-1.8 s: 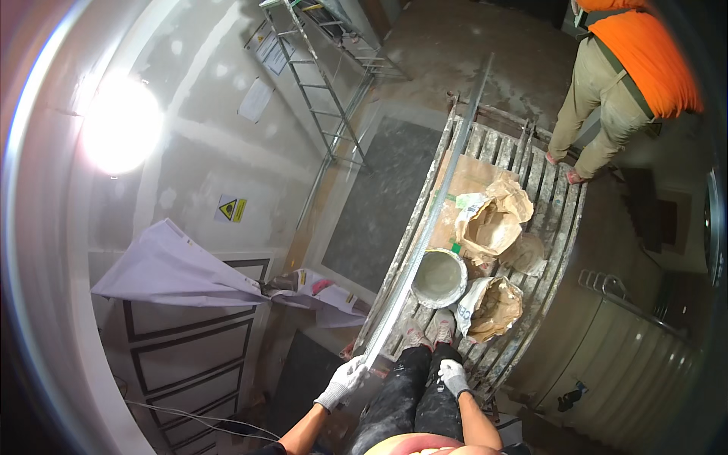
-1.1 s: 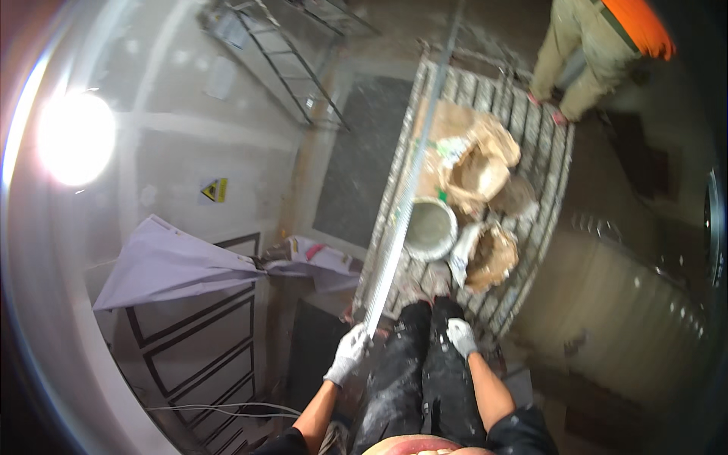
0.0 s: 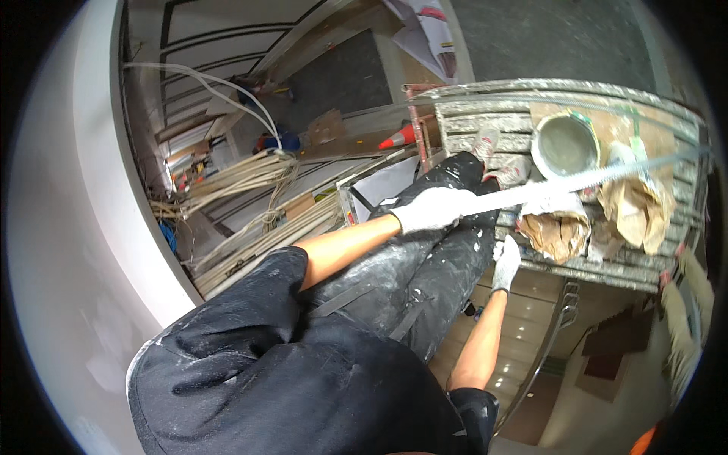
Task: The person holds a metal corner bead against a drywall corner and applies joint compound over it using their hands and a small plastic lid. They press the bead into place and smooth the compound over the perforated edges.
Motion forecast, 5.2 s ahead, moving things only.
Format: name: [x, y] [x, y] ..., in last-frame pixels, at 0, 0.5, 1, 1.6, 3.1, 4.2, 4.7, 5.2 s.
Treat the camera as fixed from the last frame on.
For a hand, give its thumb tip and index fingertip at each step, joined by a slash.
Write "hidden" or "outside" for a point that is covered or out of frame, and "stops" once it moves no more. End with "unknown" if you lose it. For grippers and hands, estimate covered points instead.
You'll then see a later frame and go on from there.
perforated metal corner bead: [574, 182] [569, 191] [567, 184] [563, 178] [579, 176] [561, 172] [584, 155] [561, 128]
left hand: [465, 210]/[475, 205] [476, 221]/[475, 222] [475, 221]/[478, 215] [474, 212]/[476, 208] [413, 202]/[414, 205] [389, 203]/[391, 205] [386, 185]/[384, 189] [380, 154]/[378, 160]
right hand: [507, 240]/[506, 234] [517, 235]/[512, 235] [521, 234]/[516, 236] [539, 220]/[531, 221] [530, 185]/[525, 178] [527, 184]/[526, 179] [570, 186]/[581, 181] [495, 202]/[502, 200]

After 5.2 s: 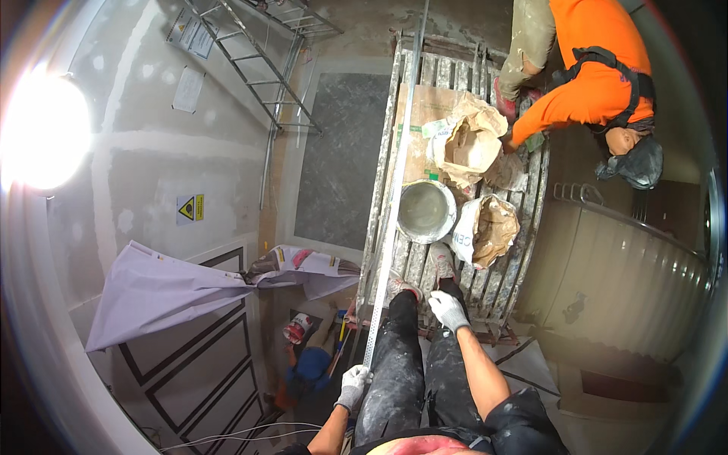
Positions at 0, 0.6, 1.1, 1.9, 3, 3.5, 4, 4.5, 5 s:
perforated metal corner bead: [394, 216] [397, 210] [393, 219] [400, 250] [418, 222] [418, 208] [420, 203] [408, 196] [406, 213]
left hand: [367, 366]/[370, 370] [370, 365]/[373, 369] [366, 367]/[369, 369] [386, 329]/[390, 325] [401, 322]/[400, 314] [401, 317]/[401, 310] [398, 289]/[404, 280] [408, 272]/[413, 264] [406, 279]/[410, 271]
right hand: [431, 295]/[433, 288] [433, 316]/[432, 314] [425, 293]/[420, 292] [401, 340]/[402, 337] [414, 312]/[412, 318] [414, 307]/[412, 316] [418, 306]/[416, 313] [426, 269]/[424, 263] [321, 141]/[328, 126]

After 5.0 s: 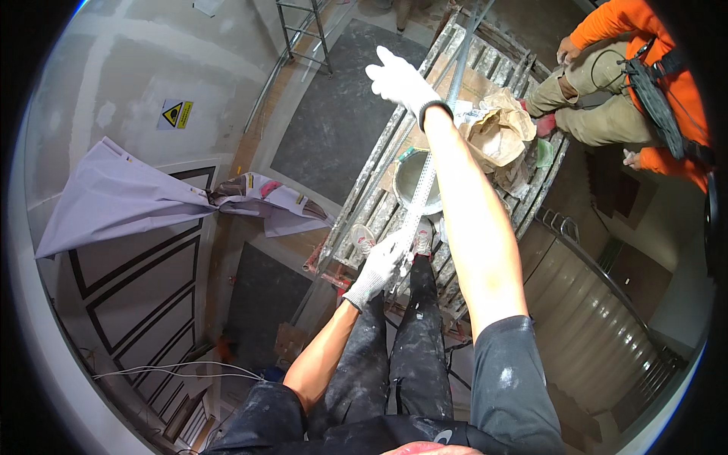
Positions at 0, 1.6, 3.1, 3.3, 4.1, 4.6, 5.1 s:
perforated metal corner bead: [427, 176] [422, 146] [456, 151] [489, 132] [580, 97] stops
left hand: [406, 246]/[410, 238] [389, 243]/[394, 233] [443, 216]/[451, 212] [482, 208]/[492, 205] [348, 271]/[351, 265] [317, 363]/[319, 366] [303, 372]/[310, 377]
right hand: [370, 67]/[378, 57] [365, 134]/[361, 127] [463, 193]/[455, 183] [462, 221]/[455, 214] [447, 255]/[441, 253] [442, 261]/[438, 257] [426, 290]/[423, 288]

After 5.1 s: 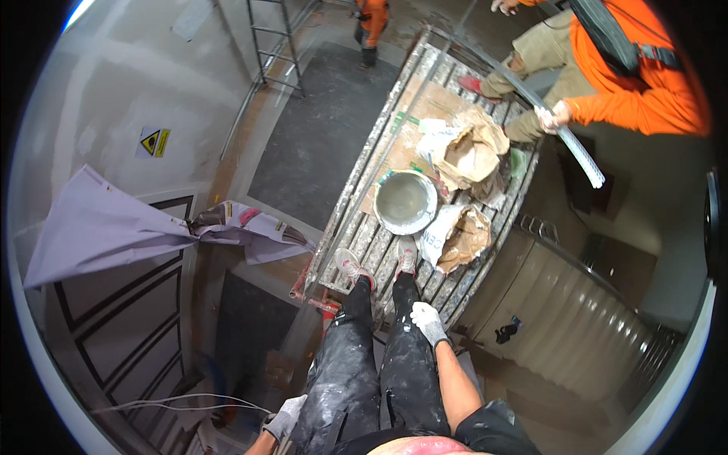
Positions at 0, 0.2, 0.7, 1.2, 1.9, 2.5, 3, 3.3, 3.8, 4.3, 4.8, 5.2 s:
left hand: [305, 399]/[312, 403] [310, 386]/[311, 385] [329, 348]/[324, 338] [373, 381]/[373, 371] [371, 353]/[367, 340] [377, 347]/[372, 337] unknown
right hand: [415, 307]/[413, 306] [416, 314]/[415, 313] [407, 320]/[407, 318] [395, 328]/[403, 318] [403, 327]/[407, 320] [408, 324]/[412, 318] [411, 324]/[415, 318] [414, 324]/[417, 318] [425, 322]/[427, 317] [424, 324]/[425, 321] [403, 323]/[408, 318] [409, 327]/[416, 323]

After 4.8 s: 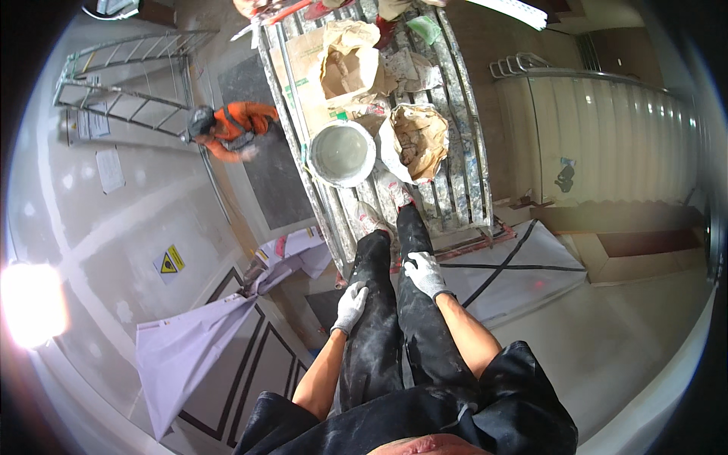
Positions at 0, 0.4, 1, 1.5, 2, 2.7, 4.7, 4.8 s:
left hand: [366, 289]/[363, 284] [364, 293]/[361, 288] [376, 288]/[368, 279] [386, 291]/[377, 284] stops
right hand: [408, 264]/[412, 255] [415, 265]/[420, 256] [428, 279]/[432, 273] stops

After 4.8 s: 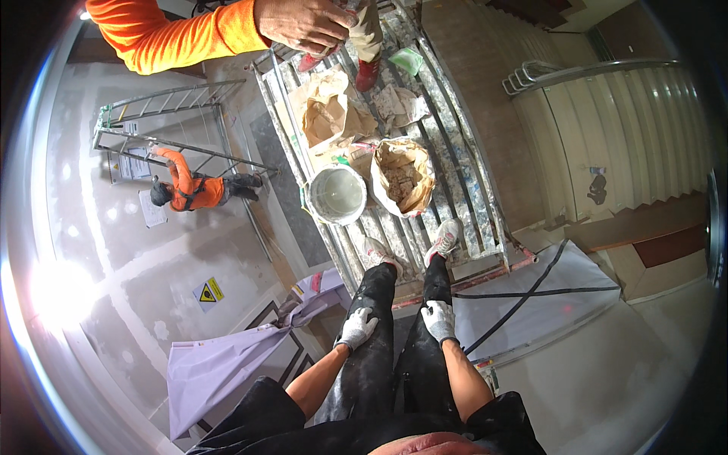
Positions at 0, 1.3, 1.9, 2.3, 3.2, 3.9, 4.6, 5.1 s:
perforated metal corner bead: hidden hidden hidden hidden [461, 70] [480, 96] [465, 179] [393, 170]
left hand: [377, 320]/[369, 310] [378, 319]/[371, 310] [380, 319]/[372, 309] [381, 319]/[373, 310] [383, 311]/[377, 303] [351, 83]/[381, 79] [335, 95]/[356, 95] [352, 116]/[361, 116]
right hand: [425, 310]/[430, 304] [426, 307]/[430, 302] [427, 307]/[433, 300] [427, 307]/[433, 300] [450, 242]/[454, 230] [568, 140]/[556, 122] [594, 291]/[588, 278] [526, 331]/[519, 319]

